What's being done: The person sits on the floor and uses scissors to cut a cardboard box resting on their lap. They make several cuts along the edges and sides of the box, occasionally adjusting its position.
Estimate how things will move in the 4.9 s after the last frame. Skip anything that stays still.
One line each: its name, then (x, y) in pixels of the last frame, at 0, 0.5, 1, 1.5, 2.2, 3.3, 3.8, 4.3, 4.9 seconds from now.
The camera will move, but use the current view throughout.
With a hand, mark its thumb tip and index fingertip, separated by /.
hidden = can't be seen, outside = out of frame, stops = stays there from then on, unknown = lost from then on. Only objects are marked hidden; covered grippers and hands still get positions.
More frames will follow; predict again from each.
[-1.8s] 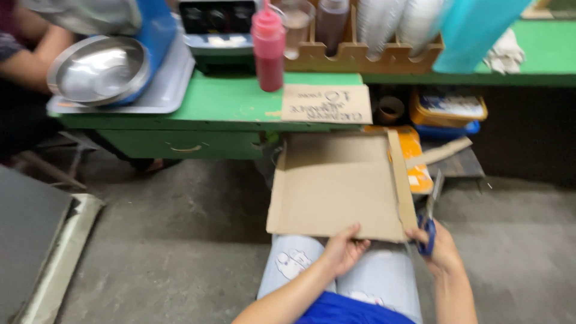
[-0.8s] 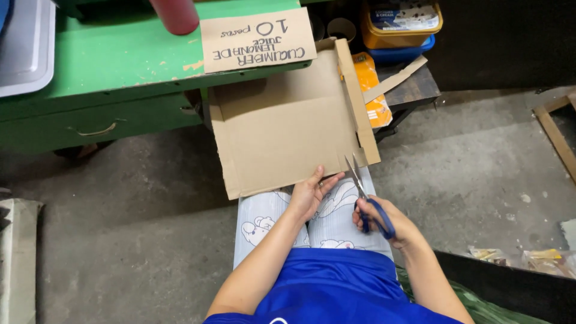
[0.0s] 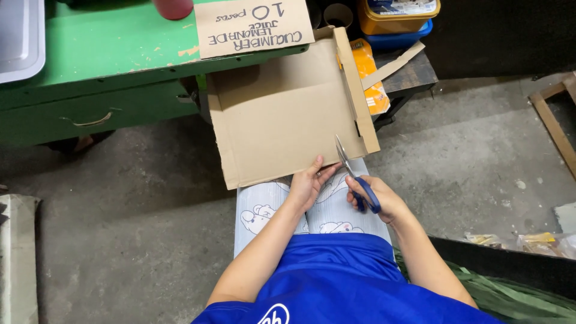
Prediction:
shallow brown cardboard box: (288, 112) (291, 117) (298, 120) (299, 116) (300, 114) (300, 117) (300, 115) (300, 113) (295, 111)
left hand: (322, 155)/(325, 152) (323, 153)/(324, 152) (334, 157)/(331, 156) (336, 157)/(333, 153) (337, 158)/(333, 153) (337, 161)/(328, 153) (338, 161)/(330, 153) (338, 161)/(329, 152) (334, 162)/(333, 158)

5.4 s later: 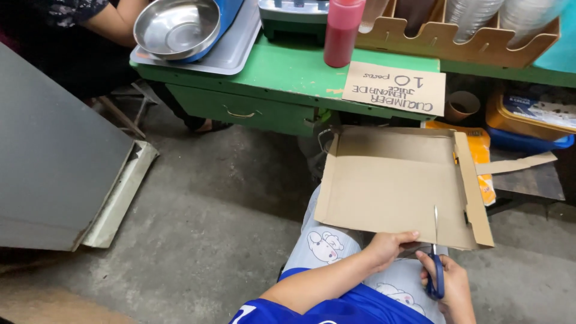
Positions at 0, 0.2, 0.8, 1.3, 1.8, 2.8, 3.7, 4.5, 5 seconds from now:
shallow brown cardboard box: (400, 184) (400, 184) (403, 181) (397, 172) (397, 173) (396, 175) (394, 170) (393, 174) (380, 171)
blue-handled scissors: (435, 254) (434, 253) (433, 251) (432, 246) (432, 237) (434, 236) (433, 235) (431, 236) (420, 264)
left hand: (418, 234)/(419, 237) (417, 234)/(418, 235) (418, 228)/(417, 227) (415, 224)/(416, 231) (419, 226)/(413, 225) (419, 228)/(409, 222) (419, 225)/(409, 217) (419, 226)/(407, 216) (412, 210)/(398, 205)
right hand: (417, 251)/(424, 268) (417, 251)/(425, 267) (416, 249)/(426, 267) (416, 244)/(419, 260) (414, 236)/(418, 245) (416, 235)/(422, 252) (416, 234)/(419, 250) (415, 236)/(421, 248) (412, 264)/(405, 281)

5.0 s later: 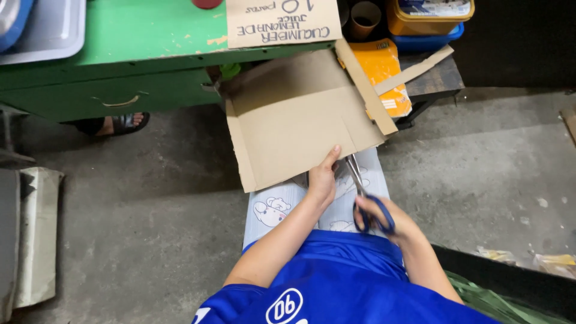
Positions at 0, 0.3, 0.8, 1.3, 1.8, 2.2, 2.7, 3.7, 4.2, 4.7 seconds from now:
shallow brown cardboard box: (304, 115) (316, 116) (345, 118) (349, 103) (359, 98) (366, 98) (376, 99) (372, 103) (370, 106) (374, 100)
blue-handled scissors: (363, 194) (429, 180) (449, 151) (456, 152) (367, 205) (359, 196) (356, 197) (354, 191) stops
left hand: (343, 145)/(331, 144) (350, 152)/(338, 150) (316, 162)/(316, 163) (313, 149)/(315, 150) (323, 147)/(323, 146) (323, 154)/(323, 152) (329, 156)/(324, 153) (335, 155)/(327, 155) stops
right hand: (356, 197)/(354, 214) (399, 179)/(392, 185) (410, 153)/(421, 143) (424, 152)/(429, 159) (357, 213)/(359, 226) (346, 200)/(356, 215) (344, 201)/(353, 215) (342, 192)/(349, 207) stops

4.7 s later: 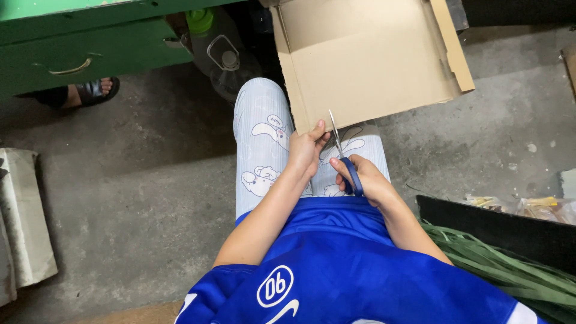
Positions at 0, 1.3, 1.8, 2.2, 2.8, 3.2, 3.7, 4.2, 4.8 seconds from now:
left hand: (324, 117)/(317, 120) (325, 116)/(320, 122) (325, 116)/(320, 121) (326, 116)/(320, 121) (327, 117)/(321, 122) (327, 117)/(320, 121) (326, 116)/(321, 121) (331, 120)/(325, 124) (319, 113)/(314, 105)

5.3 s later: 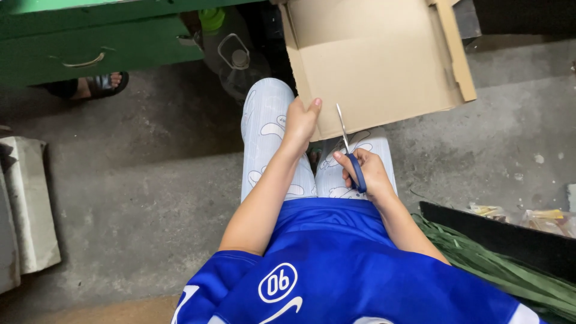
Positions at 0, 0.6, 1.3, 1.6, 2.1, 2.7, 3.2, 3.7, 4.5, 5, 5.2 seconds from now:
shallow brown cardboard box: (374, 56) (380, 52) (371, 54) (370, 53) (387, 61) (390, 60) (394, 59) (390, 59) (384, 58) stops
left hand: (320, 94)/(313, 92) (319, 96)/(314, 94) (317, 97)/(312, 95) (313, 96)/(311, 93) (322, 104)/(318, 102) (322, 105)/(319, 103) (323, 105)/(321, 104) (322, 105)/(320, 103) (321, 105)/(319, 103) stops

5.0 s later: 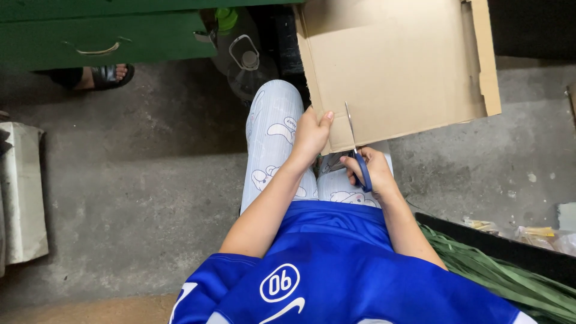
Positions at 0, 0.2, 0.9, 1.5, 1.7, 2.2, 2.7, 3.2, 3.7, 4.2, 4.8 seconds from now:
shallow brown cardboard box: (396, 65) (395, 64) (388, 68) (390, 69) (391, 69) (393, 68) (387, 73) (387, 74) (384, 75) (363, 74) (348, 116)
blue-handled scissors: (356, 149) (356, 149) (356, 149) (357, 148) (358, 148) (357, 148) (351, 153) (351, 153) (351, 152) (376, 194) (451, 127)
left hand: (330, 111)/(323, 109) (330, 111)/(323, 110) (329, 109)/(323, 106) (330, 114)/(325, 110) (332, 114)/(327, 110) (333, 113)/(328, 112) (332, 107)/(327, 110) (334, 111)/(329, 115) (334, 111)/(328, 113) (313, 105)/(310, 107) (286, 139)/(290, 131)
right hand: (341, 157)/(349, 165) (343, 156)/(352, 165) (341, 156)/(348, 164) (342, 156)/(349, 167) (343, 157)/(351, 166) (344, 155)/(352, 164) (340, 162)/(347, 168) (340, 163)/(346, 169) (338, 162)/(346, 168) (368, 209)/(380, 208) (430, 133)/(427, 131)

